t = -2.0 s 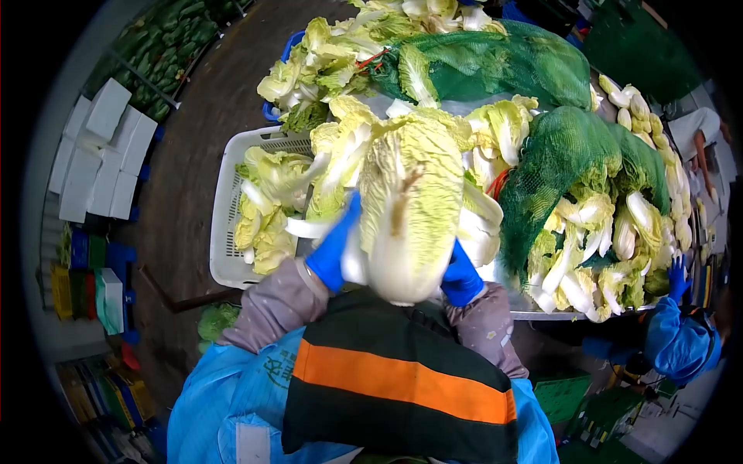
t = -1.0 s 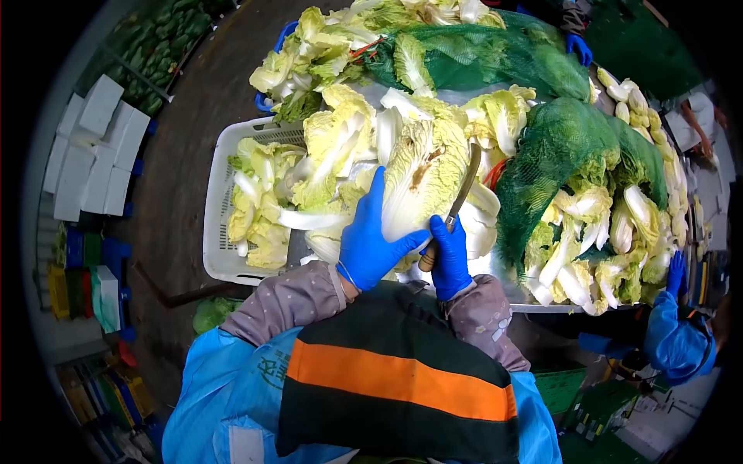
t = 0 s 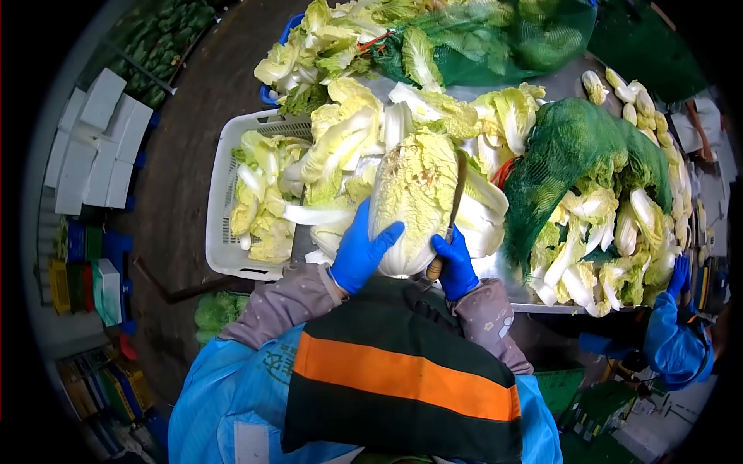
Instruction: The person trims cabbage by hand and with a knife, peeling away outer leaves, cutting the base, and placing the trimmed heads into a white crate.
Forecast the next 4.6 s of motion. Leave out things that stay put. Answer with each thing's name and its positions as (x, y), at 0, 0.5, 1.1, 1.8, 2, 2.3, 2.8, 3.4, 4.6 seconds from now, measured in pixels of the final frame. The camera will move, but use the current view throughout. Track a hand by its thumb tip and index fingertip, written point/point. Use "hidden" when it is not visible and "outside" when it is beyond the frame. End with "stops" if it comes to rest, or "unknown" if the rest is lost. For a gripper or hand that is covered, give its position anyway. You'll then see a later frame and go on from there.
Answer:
pale napa cabbage with brown blemishes: (413, 203) (405, 225) (416, 208) (421, 209) (417, 216) (418, 219) (425, 188) (399, 255) (441, 240)
curved knife with wooden handle: (454, 209) (459, 207) (466, 205) (458, 227) (457, 237) (485, 210) (492, 218) (445, 258) (495, 222)
left hand: (400, 227)/(382, 194) (367, 189)/(381, 187) (420, 243)/(401, 196) (428, 253)/(400, 196) (423, 256)/(398, 202) (419, 255)/(405, 205) (410, 250)/(409, 184) (403, 286)/(411, 225) (425, 274)/(451, 201)
right hand: (430, 241)/(427, 212) (426, 255)/(411, 226) (433, 229)/(438, 213) (420, 234)/(448, 196) (433, 231)/(451, 207) (458, 216)/(456, 208) (462, 252)/(465, 219) (456, 274)/(455, 256) (445, 269)/(462, 216)

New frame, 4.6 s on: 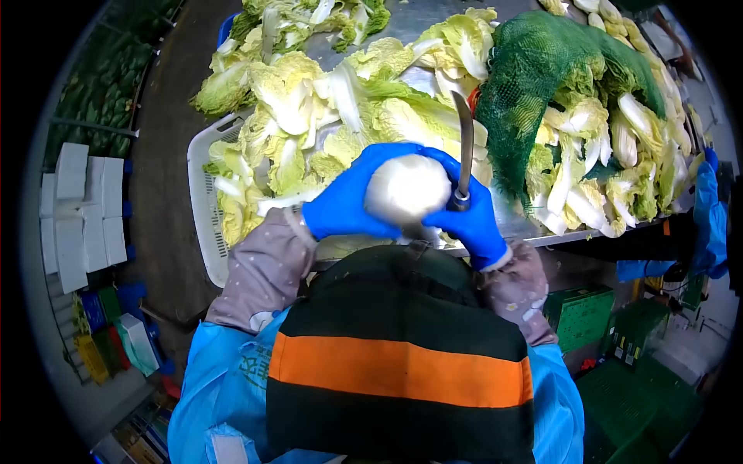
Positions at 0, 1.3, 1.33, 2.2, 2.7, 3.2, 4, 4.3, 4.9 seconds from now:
pale napa cabbage with brown blemishes: (407, 193) (408, 143) (403, 142) (444, 139) (434, 155) (482, 143) (457, 148) (436, 156) (337, 184)
curved knife with wooden handle: (466, 157) (446, 127) (455, 128) (498, 114) (491, 125) (534, 136) (509, 133) (489, 132) (314, 219)
left hand: (399, 235)/(407, 146) (415, 166)/(397, 124) (410, 158)/(392, 120) (463, 126)/(434, 63) (436, 121)/(432, 76) (337, 115)/(325, 82) (450, 161)/(430, 104) (406, 148)/(410, 118) (284, 193)/(271, 160)
right hand: (422, 224)/(427, 160) (431, 168)/(446, 126) (446, 167)/(460, 132) (456, 145)/(462, 125) (450, 155)/(452, 142) (522, 140)/(489, 121) (487, 137)/(467, 138) (470, 143)/(448, 136) (367, 147)/(348, 154)

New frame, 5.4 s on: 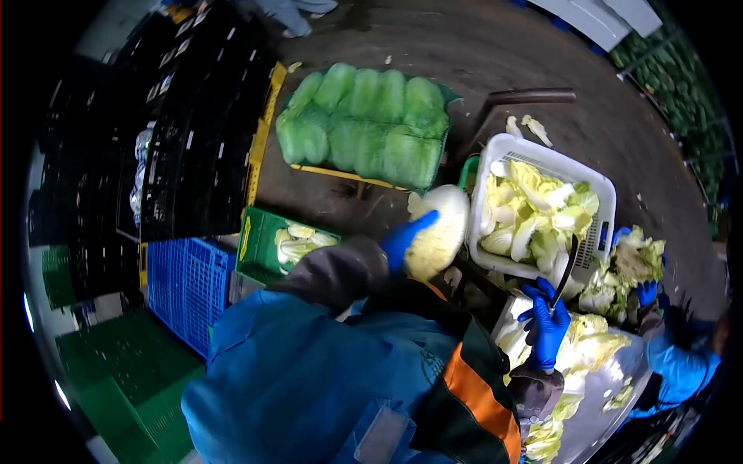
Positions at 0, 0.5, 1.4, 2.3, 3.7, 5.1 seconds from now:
pale napa cabbage with brown blemishes: (438, 232) (327, 275) hidden hidden hidden hidden
curved knife with wooden handle: (564, 276) (531, 295) (517, 443) hidden hidden hidden
light green napa cabbage: hidden hidden hidden hidden outside (514, 423)
left hand: (435, 216)/(451, 228) (316, 263)/(323, 266) (550, 342)/(565, 339) (536, 320)/(553, 317) outside (530, 414)/(530, 429)
right hand: (537, 298)/(539, 281) (512, 312)/(509, 307) (510, 429)/(517, 420) (572, 322)/(581, 316) outside (518, 439)/(523, 436)

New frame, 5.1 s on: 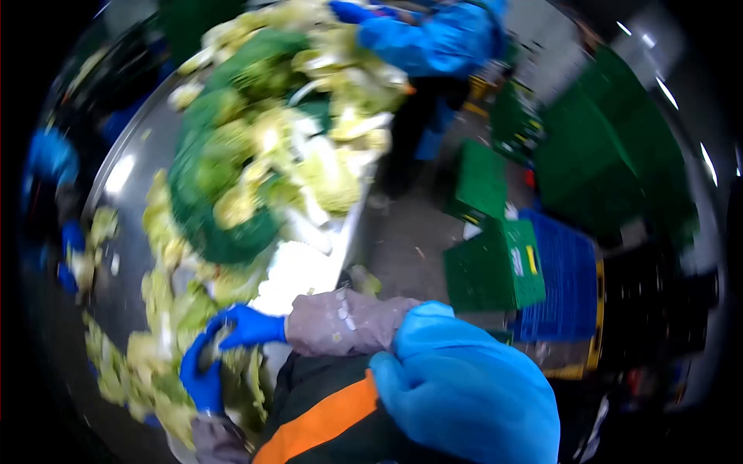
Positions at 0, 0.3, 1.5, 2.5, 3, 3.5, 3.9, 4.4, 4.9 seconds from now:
curved knife with wooden handle: hidden (194, 343) (256, 266) (262, 322) (258, 325) (289, 263) (174, 289) (227, 255) (205, 308)
light green napa cabbage: (232, 360) (211, 374) (242, 365) (248, 365) (195, 347) (189, 364) (190, 359) (211, 357) (226, 365)
broad pale green cabbage leaf: hidden hidden hidden hidden (265, 377) (278, 317) (296, 331) stops
left hand: (215, 363)/(204, 340) (216, 393)/(187, 369) (271, 395)/(220, 381) (266, 392)/(224, 381) (214, 355)/(162, 324) (183, 350)/(165, 336) (153, 324)/(177, 318) (190, 333)/(187, 318) (256, 377)/(191, 356)
right hand: (218, 348)/(210, 335) (222, 363)/(203, 335) (250, 283)/(245, 262) (277, 325)/(278, 323) (273, 328)/(276, 322) (292, 281)/(288, 281) (186, 321)/(189, 297) (233, 271)/(226, 252) (227, 353)/(212, 334)

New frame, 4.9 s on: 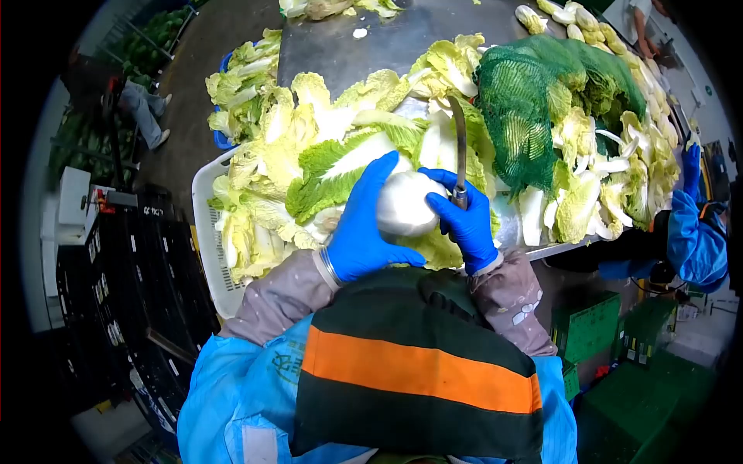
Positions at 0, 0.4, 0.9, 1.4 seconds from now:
curved knife with wooden handle: (461, 157) (453, 192) (444, 230) (478, 223)
light green napa cabbage: (410, 206) (403, 200) (396, 234) (427, 217)
bright green cabbage leaf with white rib: (339, 172) (339, 172) (334, 199) (333, 218)
left hand: (419, 247)/(398, 161) (421, 224)/(388, 146) (379, 182)/(373, 186) (424, 195)/(422, 197)
right hand: (426, 202)/(429, 174) (412, 215)/(423, 167) (426, 253)/(420, 202) (458, 229)/(474, 194)

